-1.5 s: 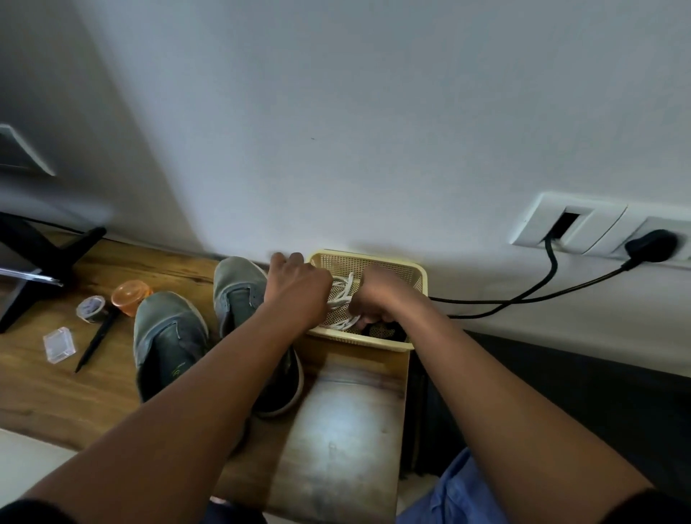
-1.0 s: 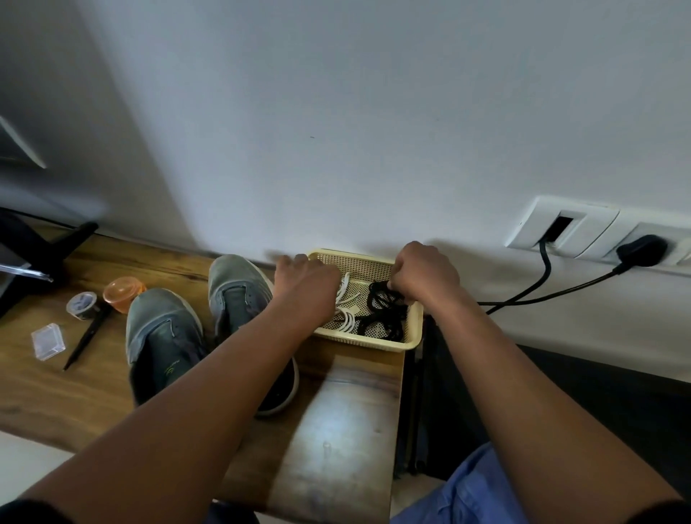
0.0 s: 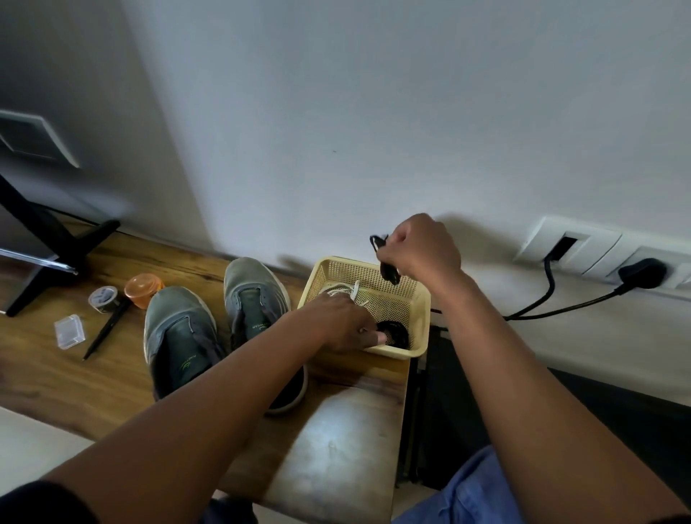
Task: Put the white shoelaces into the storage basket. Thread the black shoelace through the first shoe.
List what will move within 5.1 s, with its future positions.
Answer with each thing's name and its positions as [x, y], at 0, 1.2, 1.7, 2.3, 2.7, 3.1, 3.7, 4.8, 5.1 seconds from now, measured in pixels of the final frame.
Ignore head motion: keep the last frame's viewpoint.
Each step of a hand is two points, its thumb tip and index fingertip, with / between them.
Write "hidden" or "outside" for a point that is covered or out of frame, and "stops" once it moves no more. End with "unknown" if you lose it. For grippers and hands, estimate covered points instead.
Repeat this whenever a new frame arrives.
black shoelace: [385, 263] [211, 301] [205, 331] [209, 329] [212, 261] [245, 257] [203, 309] [205, 320] [210, 368]
grey sneaker: [262, 330] [262, 330] [262, 330] [262, 330] [262, 330] [262, 330] [266, 338] [253, 383] [251, 388]
grey sneaker: [184, 350] [184, 350] [184, 350] [184, 350] [184, 350] [184, 350] [187, 375] [185, 329] [185, 330]
left hand: [384, 336]/[373, 335] [89, 321]/[95, 325] [179, 266]/[195, 257] [195, 239]/[212, 245] [82, 262]/[91, 263] [106, 313]/[84, 327] [247, 407]/[212, 383] [179, 367]/[172, 348] [201, 267]/[225, 302]
right hand: [382, 254]/[387, 253] [235, 259]/[238, 264] [216, 250]/[205, 261] [194, 277]/[202, 294] [235, 249]/[239, 274] [257, 227]/[264, 252] [241, 345]/[265, 342] [223, 469]/[241, 430] [203, 338]/[199, 340]

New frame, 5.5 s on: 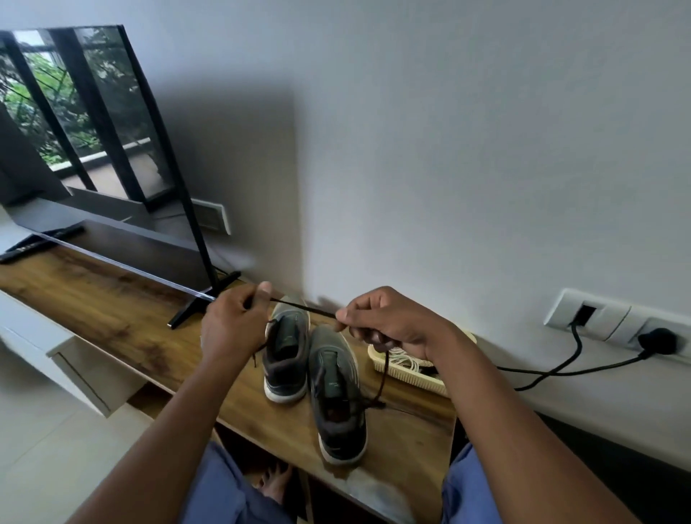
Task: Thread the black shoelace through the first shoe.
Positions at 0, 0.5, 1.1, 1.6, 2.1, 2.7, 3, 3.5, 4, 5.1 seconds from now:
black shoelace: [313, 310] [324, 332] [305, 302] [314, 340] [310, 315] [236, 359] [251, 359] stops
left hand: [263, 281]/[254, 318] [286, 289]/[293, 292] [257, 293]/[253, 310] [308, 286]/[318, 298] [293, 300]/[288, 320] [319, 325]/[320, 322] [325, 340]/[326, 340] [328, 348]/[327, 353] [335, 345]/[330, 349] [338, 344]/[335, 347]
right hand: [340, 316]/[340, 332] [350, 294]/[345, 307] [358, 298]/[358, 312] [337, 306]/[339, 316] [340, 316]/[341, 322] [337, 326]/[342, 327] [332, 357]/[342, 346] [347, 354]/[345, 354] stops

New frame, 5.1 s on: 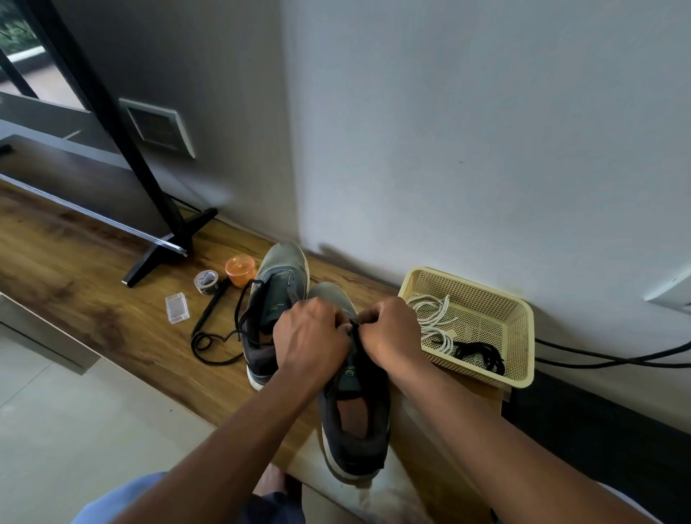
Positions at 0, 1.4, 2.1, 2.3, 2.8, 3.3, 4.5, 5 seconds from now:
black shoelace: [230, 334] [234, 333] [367, 301] [369, 315] [235, 338] [380, 307] [352, 308] [356, 334]
left hand: [349, 320]/[344, 323] [350, 320]/[354, 305] [356, 332]/[358, 307] [354, 332]/[357, 311] [355, 334]/[358, 311] [354, 336]/[358, 311] [325, 270]/[339, 256] [326, 241]/[351, 233]
right hand: [362, 328]/[354, 325] [366, 319]/[365, 325] [405, 246]/[405, 248] [395, 245]/[390, 251] [373, 315]/[372, 317] [374, 244]/[387, 263] [370, 338]/[395, 349] [360, 302]/[357, 291]

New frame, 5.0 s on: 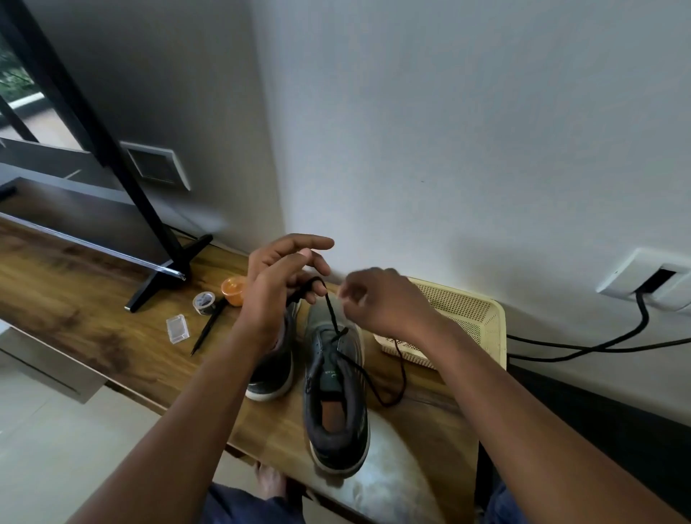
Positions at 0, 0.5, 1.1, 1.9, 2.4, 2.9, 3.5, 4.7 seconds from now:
black shoelace: [338, 335] [348, 322] [355, 286] [350, 353] [362, 327] [356, 322] [362, 335] [314, 298]
left hand: [307, 256]/[329, 248] [300, 261]/[305, 260] [238, 251]/[247, 242] [289, 254]/[291, 226] [344, 333]/[330, 321] [315, 333]/[307, 329] [327, 311]/[320, 320] [304, 337]/[304, 336]
right hand: [342, 309]/[340, 300] [352, 277]/[347, 290] [394, 277]/[406, 291] [298, 325]/[303, 325] [379, 276]/[368, 265] [365, 273]/[364, 274] [354, 285]/[358, 292] [323, 330]/[325, 333]

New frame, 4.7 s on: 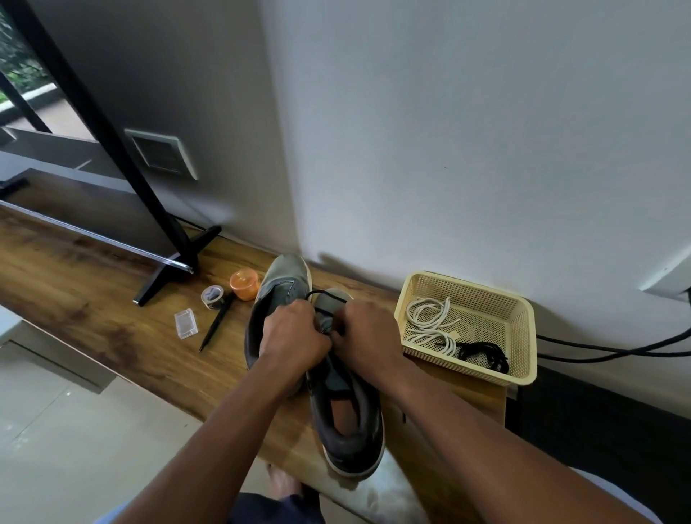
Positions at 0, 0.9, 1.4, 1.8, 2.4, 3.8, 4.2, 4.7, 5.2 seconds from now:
black shoelace: [326, 294] [328, 292] [328, 291] [328, 292] [326, 292] [309, 311] [272, 301] [322, 322] [321, 319]
left hand: [316, 335]/[315, 334] [321, 333]/[316, 332] [322, 326]/[316, 325] [321, 326]/[318, 326] [315, 315]/[315, 317] [289, 272]/[270, 298] [226, 238]/[206, 265] [321, 324]/[318, 322] [312, 286]/[299, 310]
right hand: [335, 329]/[337, 331] [333, 336]/[343, 344] [328, 335]/[336, 341] [338, 339]/[337, 345] [329, 324]/[333, 327] [325, 333]/[325, 312] [326, 335]/[328, 313] [320, 340]/[330, 310] [323, 345]/[329, 316]

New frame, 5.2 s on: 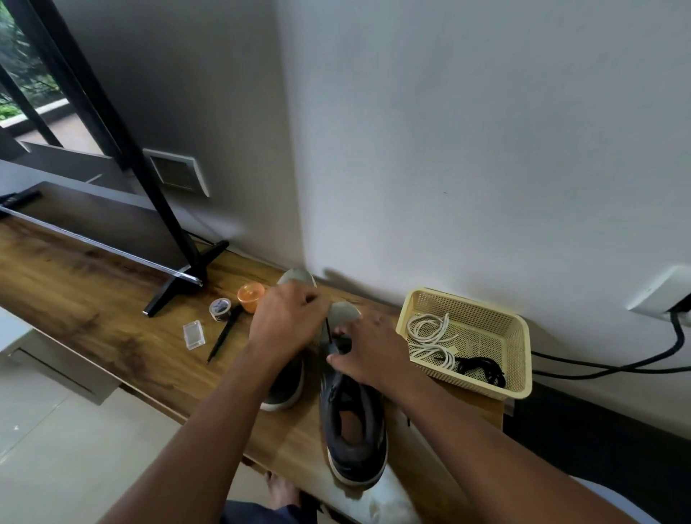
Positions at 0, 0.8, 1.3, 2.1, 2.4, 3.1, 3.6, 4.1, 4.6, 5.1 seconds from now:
black shoelace: [328, 332] [323, 326] [356, 287] [397, 383] [395, 379] [388, 369] [392, 345] [374, 344] [382, 342] [364, 345]
left hand: [320, 300]/[308, 323] [290, 266]/[290, 266] [350, 342]/[359, 324] [328, 340]/[324, 328] [333, 334]/[331, 334] [325, 265]/[313, 253] [338, 255]/[349, 274] [354, 278]/[352, 254] [273, 228]/[315, 241] [271, 228]/[320, 237]
right hand: [328, 357]/[334, 330] [374, 351]/[381, 350] [388, 239]/[377, 255] [369, 347]/[371, 335] [352, 379]/[363, 366] [361, 316]/[358, 317] [357, 306]/[335, 290] [370, 261]/[361, 277] [364, 275]/[367, 269] [338, 301]/[345, 293]

